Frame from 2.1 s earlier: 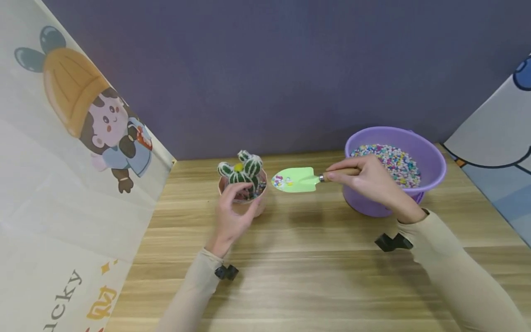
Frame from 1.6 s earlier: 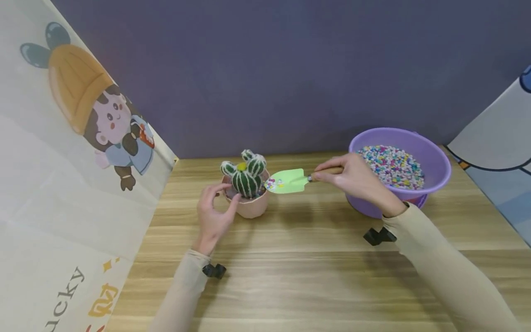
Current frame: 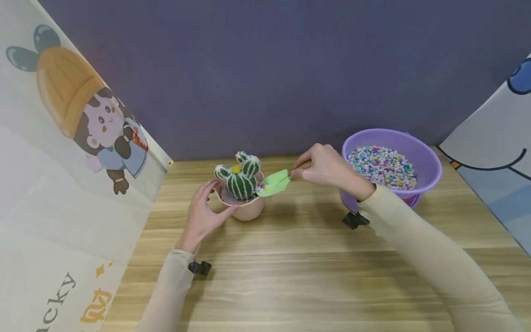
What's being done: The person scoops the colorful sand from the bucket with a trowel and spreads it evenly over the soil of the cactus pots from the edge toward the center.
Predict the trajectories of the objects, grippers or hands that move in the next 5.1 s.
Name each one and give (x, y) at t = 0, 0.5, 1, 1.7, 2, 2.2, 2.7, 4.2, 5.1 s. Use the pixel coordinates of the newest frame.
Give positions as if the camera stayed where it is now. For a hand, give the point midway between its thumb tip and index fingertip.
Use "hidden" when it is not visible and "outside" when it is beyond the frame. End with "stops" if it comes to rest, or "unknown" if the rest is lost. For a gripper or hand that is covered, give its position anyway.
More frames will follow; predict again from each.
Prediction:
green trowel with wooden handle: (285, 180) (283, 181) (284, 184) (286, 181) (288, 181) (290, 177) (304, 170) (374, 159) (403, 167)
left hand: (228, 194) (230, 196) (231, 194) (232, 195) (234, 195) (236, 194) (220, 180) (320, 184) (356, 177)
right hand: (293, 174) (292, 176) (292, 177) (296, 173) (300, 173) (303, 171) (319, 164) (396, 158) (426, 163)

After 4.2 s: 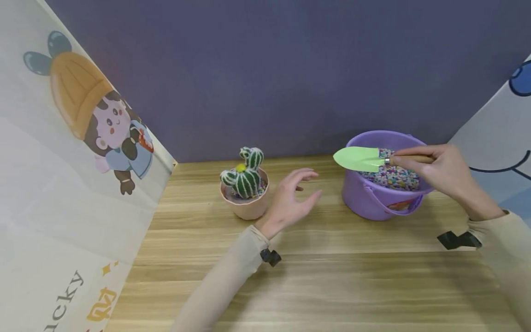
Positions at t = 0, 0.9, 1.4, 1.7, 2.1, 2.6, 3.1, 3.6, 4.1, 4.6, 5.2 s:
green trowel with wooden handle: (376, 160) (406, 169) (427, 161) (413, 171) (399, 170) (406, 164) (406, 165) (407, 164) (409, 163) (401, 166) (385, 169)
left hand: (323, 184) (358, 178) (365, 177) stops
right hand: (398, 159) (428, 164) (452, 155) (432, 165) (418, 166) (429, 161) (426, 161) (429, 159) (432, 158) (422, 160) (411, 166)

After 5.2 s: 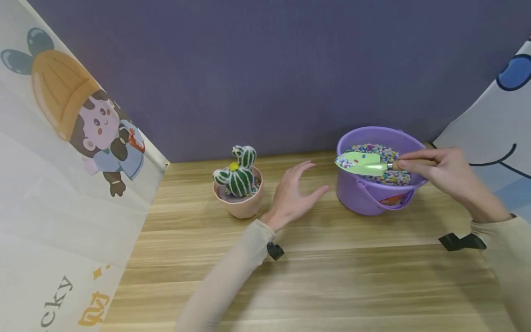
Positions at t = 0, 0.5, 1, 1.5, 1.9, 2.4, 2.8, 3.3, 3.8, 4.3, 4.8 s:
green trowel with wooden handle: (377, 165) (364, 168) (356, 170) (346, 173) (337, 172) (321, 175) (308, 173) (291, 179) (284, 179) (282, 177) (279, 180)
left hand: (325, 175) (315, 177) (304, 180) (289, 185) (272, 189) (242, 196) (226, 195) (223, 190) (226, 192) (232, 194) (235, 198)
right hand: (402, 162) (389, 164) (381, 166) (369, 168) (360, 167) (342, 169) (325, 167) (307, 172) (298, 170) (293, 169) (289, 173)

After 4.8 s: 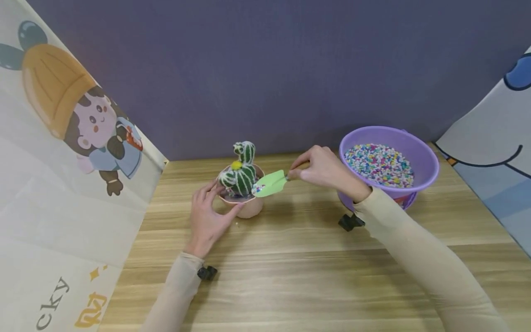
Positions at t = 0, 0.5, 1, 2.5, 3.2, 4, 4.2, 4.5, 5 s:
green trowel with wooden handle: (280, 181) (276, 183) (279, 183) (318, 168) (348, 160) (379, 155) (384, 156) (390, 160) (389, 167)
left hand: (235, 198) (238, 201) (239, 203) (231, 192) (290, 190) (340, 177) (345, 173) (352, 171) (359, 169)
right hand: (290, 173) (284, 177) (287, 177) (335, 163) (369, 154) (401, 151) (406, 152) (412, 156) (412, 162)

